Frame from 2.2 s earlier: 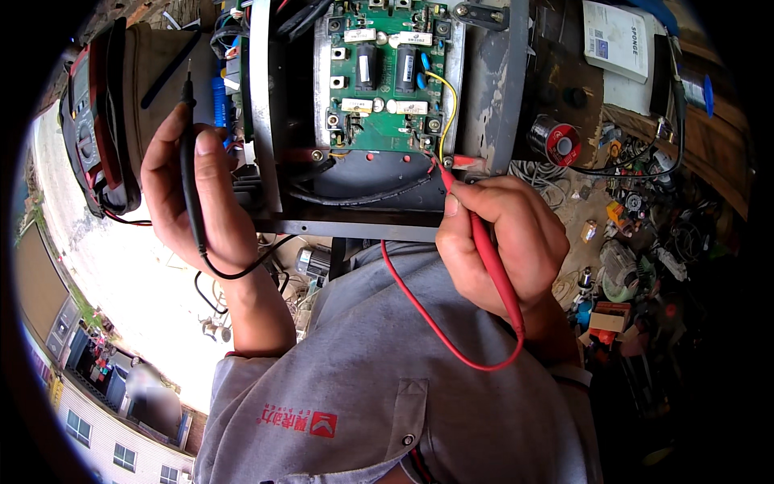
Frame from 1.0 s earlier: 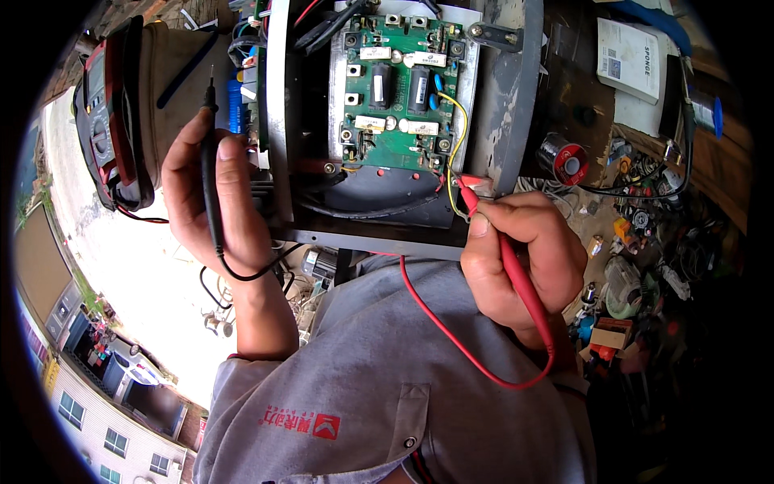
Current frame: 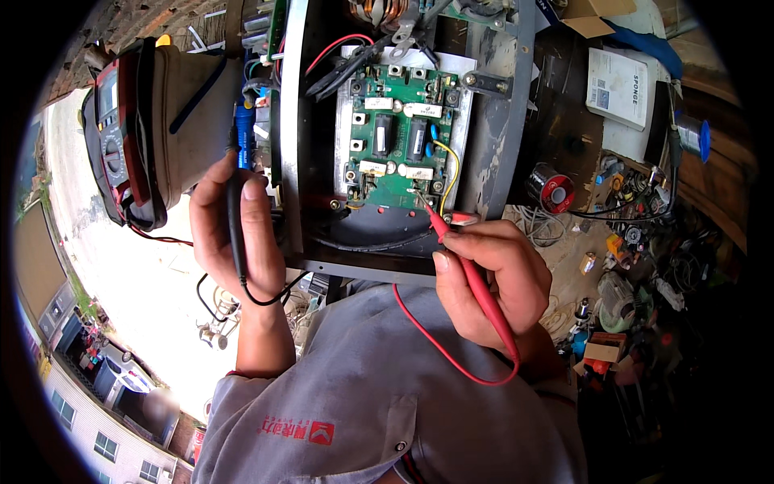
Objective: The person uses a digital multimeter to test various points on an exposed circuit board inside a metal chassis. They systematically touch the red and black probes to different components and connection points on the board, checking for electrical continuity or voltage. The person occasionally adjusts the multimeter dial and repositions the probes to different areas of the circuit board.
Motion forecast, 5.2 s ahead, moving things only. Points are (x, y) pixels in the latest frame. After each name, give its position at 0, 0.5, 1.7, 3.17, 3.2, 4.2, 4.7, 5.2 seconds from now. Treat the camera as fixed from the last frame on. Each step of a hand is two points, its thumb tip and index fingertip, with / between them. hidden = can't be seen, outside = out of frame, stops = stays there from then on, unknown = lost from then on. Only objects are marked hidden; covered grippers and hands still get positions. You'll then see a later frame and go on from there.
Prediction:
red multimeter probe: (470, 273) (531, 188) (543, 124) (548, 103) (549, 103) (468, 77) (484, 108) (473, 99)
black multimeter probe: (235, 212) (236, 219) (242, 223) (248, 216) (248, 217) (307, 88) (308, 45) (293, 44)
left hand: (247, 182)/(224, 153) (250, 206)/(228, 178) (256, 214)/(235, 187) (263, 202)/(243, 174) (263, 203)/(242, 174) (332, 101)/(298, 37) (333, 57)/(305, 1) (332, 62)/outside
right hand: (440, 253)/(458, 233) (496, 147)/(513, 123) (493, 104)/(500, 83) (502, 83)/(504, 78) (502, 85)/(504, 77) (418, 64)/(415, 58) (434, 86)/(430, 70) (422, 90)/(420, 68)

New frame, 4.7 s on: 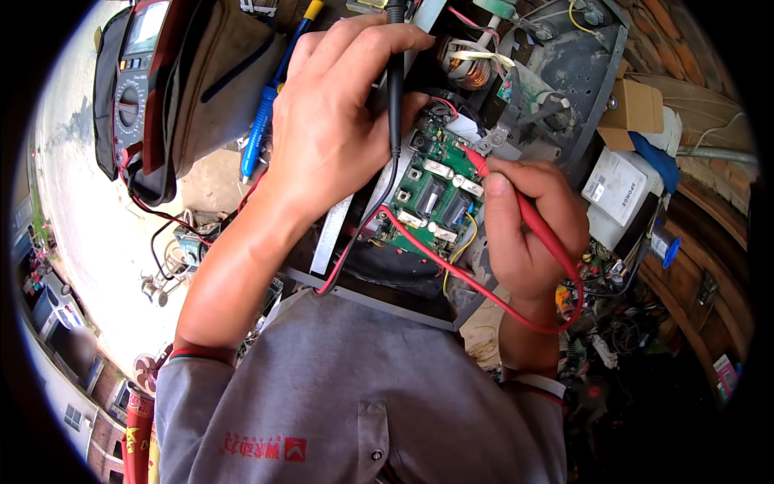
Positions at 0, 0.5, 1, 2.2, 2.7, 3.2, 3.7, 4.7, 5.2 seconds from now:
red multimeter probe: (526, 212) (523, 204) (417, 230) (386, 231) (387, 222) (390, 225) (389, 224) (393, 228) (440, 304)
black multimeter probe: (395, 79) (380, 70) (376, 71) (376, 68) (375, 70) (374, 67) (375, 67) (376, 66) (354, 72)
left hand: (409, 98)/(418, 36) (405, 102)/(408, 28) (410, 105)/(399, 31) (413, 102)/(402, 30) (410, 101)/(399, 27) (413, 101)/(400, 26) (412, 101)/(401, 26) (413, 100)/(402, 27) (398, 87)/(380, 20)
right hand: (493, 174)/(499, 163) (482, 173)/(491, 157) (419, 194)/(423, 167) (397, 182)/(412, 158) (397, 175)/(414, 155) (410, 181)/(417, 157) (414, 184)/(417, 159) (403, 175)/(418, 152) (428, 255)/(443, 239)

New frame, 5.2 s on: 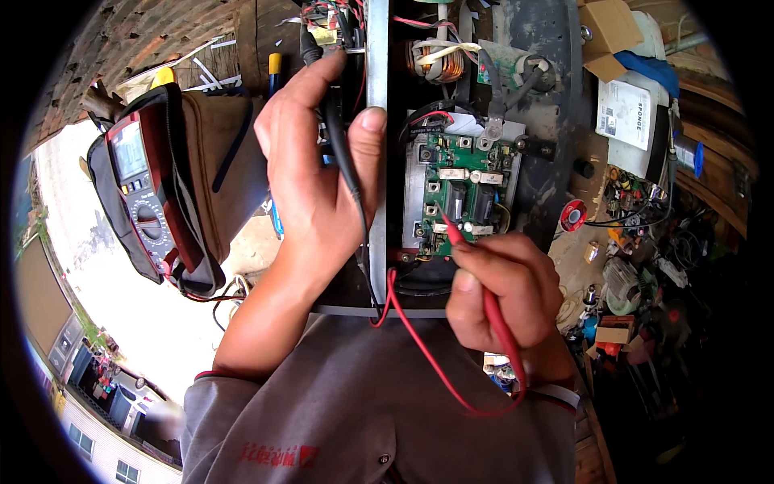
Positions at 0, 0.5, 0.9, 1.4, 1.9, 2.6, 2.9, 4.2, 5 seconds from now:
red multimeter probe: (490, 302) (557, 265) (555, 260) (554, 260) (539, 210) (523, 187) (526, 183) (535, 229) (382, 356)
black multimeter probe: (335, 123) (358, 248) (366, 225) (367, 220) (368, 215) (373, 214) (395, 214) (354, 242) (359, 353)
left hand: (381, 119)/(335, 64) (388, 227)/(372, 206) (395, 202)/(381, 185) (398, 198)/(383, 180) (403, 192)/(388, 182) (404, 188)/(386, 177) (420, 190)/(400, 174) (392, 222)/(383, 193) (401, 397)/(356, 351)
right hand: (467, 260)/(474, 244) (539, 248)/(548, 234) (539, 241)/(544, 229) (536, 239)/(542, 227) (515, 198)/(520, 183) (482, 171)/(489, 163) (494, 166)/(497, 157) (503, 206)/(513, 194) (402, 369)/(380, 363)

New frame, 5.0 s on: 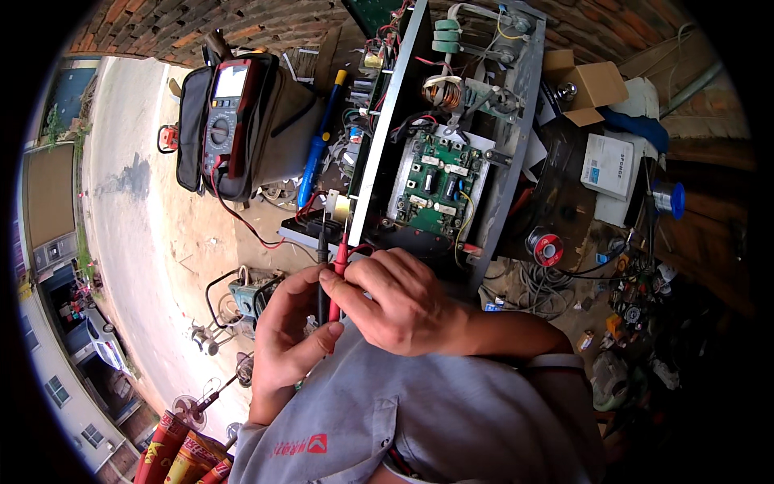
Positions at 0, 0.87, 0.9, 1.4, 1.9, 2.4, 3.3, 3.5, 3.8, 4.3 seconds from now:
red multimeter probe: (339, 272) (193, 327) (189, 333) (228, 310) (161, 269) (138, 263) (166, 236) (155, 236) (123, 222) (164, 226)
black multimeter probe: (323, 269) (201, 323) (197, 327) (237, 304) (168, 263) (141, 258) (133, 233) (131, 227) (129, 219) (172, 221)
left hand: (341, 331)/(321, 267) (189, 353)/(228, 351) (186, 355)/(225, 355) (276, 340)/(257, 293) (179, 270)/(196, 270) (138, 256)/(145, 253) (194, 257)/(183, 222) (177, 247)/(180, 227) (137, 230)/(146, 220) (185, 246)/(182, 215)
right hand: (351, 298)/(335, 273) (319, 383)/(297, 349) (320, 378)/(304, 349) (273, 287)/(268, 280) (173, 254)/(183, 213) (232, 300)/(227, 275) (151, 237)/(152, 232) (141, 235)/(146, 220) (215, 246)/(204, 219) (197, 202)/(205, 200)

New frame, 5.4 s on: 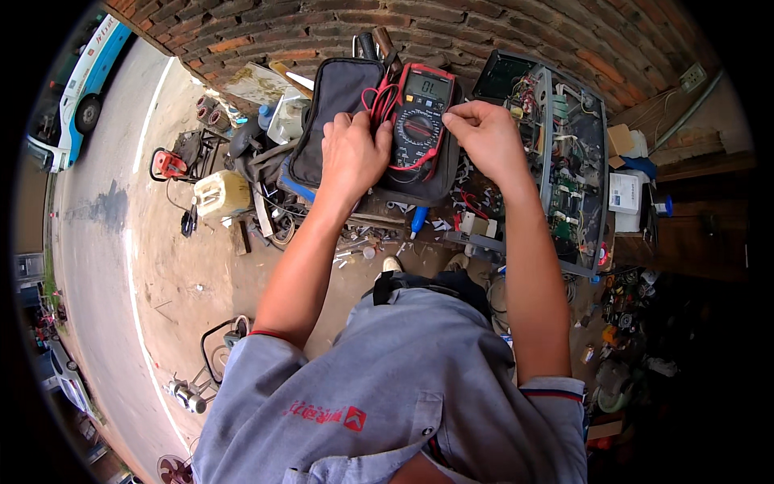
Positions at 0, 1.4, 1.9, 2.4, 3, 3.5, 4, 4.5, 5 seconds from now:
metal chassis with circuit boards: (550, 163) (529, 171) (536, 174) (523, 172) (527, 174) (524, 182) (530, 181) (533, 187) (530, 190)
left hand: (387, 125)/(364, 114) (436, 209)/(440, 233) (447, 217)/(440, 249) (480, 218)/(473, 266) (576, 284)/(582, 289) (573, 290)/(582, 294) (570, 283)/(571, 303) (580, 287)/(583, 305) (576, 301)/(585, 306)
right hand: (443, 115)/(446, 113) (548, 268)/(537, 258) (549, 269)/(538, 260) (519, 263)/(512, 252) (489, 257)/(487, 259) (481, 265)/(475, 263) (494, 272)/(495, 275) (491, 271)/(490, 281) (491, 275)/(487, 279)

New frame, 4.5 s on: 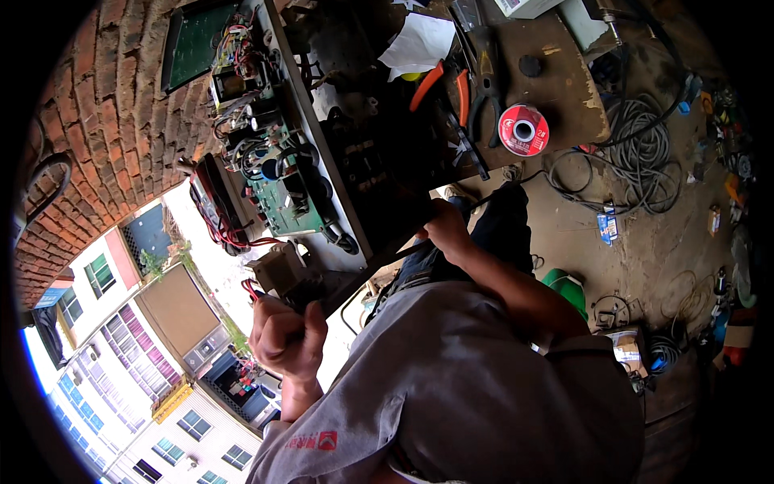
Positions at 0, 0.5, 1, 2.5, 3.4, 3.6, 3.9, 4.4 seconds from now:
metal chassis with circuit boards: (312, 151) (320, 151) (320, 147) (266, 194) (277, 185) (279, 183) stops
left hand: (317, 301)/(302, 330) (350, 306)/(322, 326) (321, 334)/(282, 308) (266, 223)/(266, 223) (268, 223)/(265, 223) (267, 224)/(264, 222) (269, 224)/(265, 223) (250, 218)/(248, 216)
right hand: (415, 213)/(419, 224) (428, 210)/(429, 216) (459, 192)/(457, 190) (320, 317)/(307, 290) (311, 313)/(348, 321) (314, 316)/(348, 320) (310, 314)/(351, 324) (310, 318)/(345, 322)

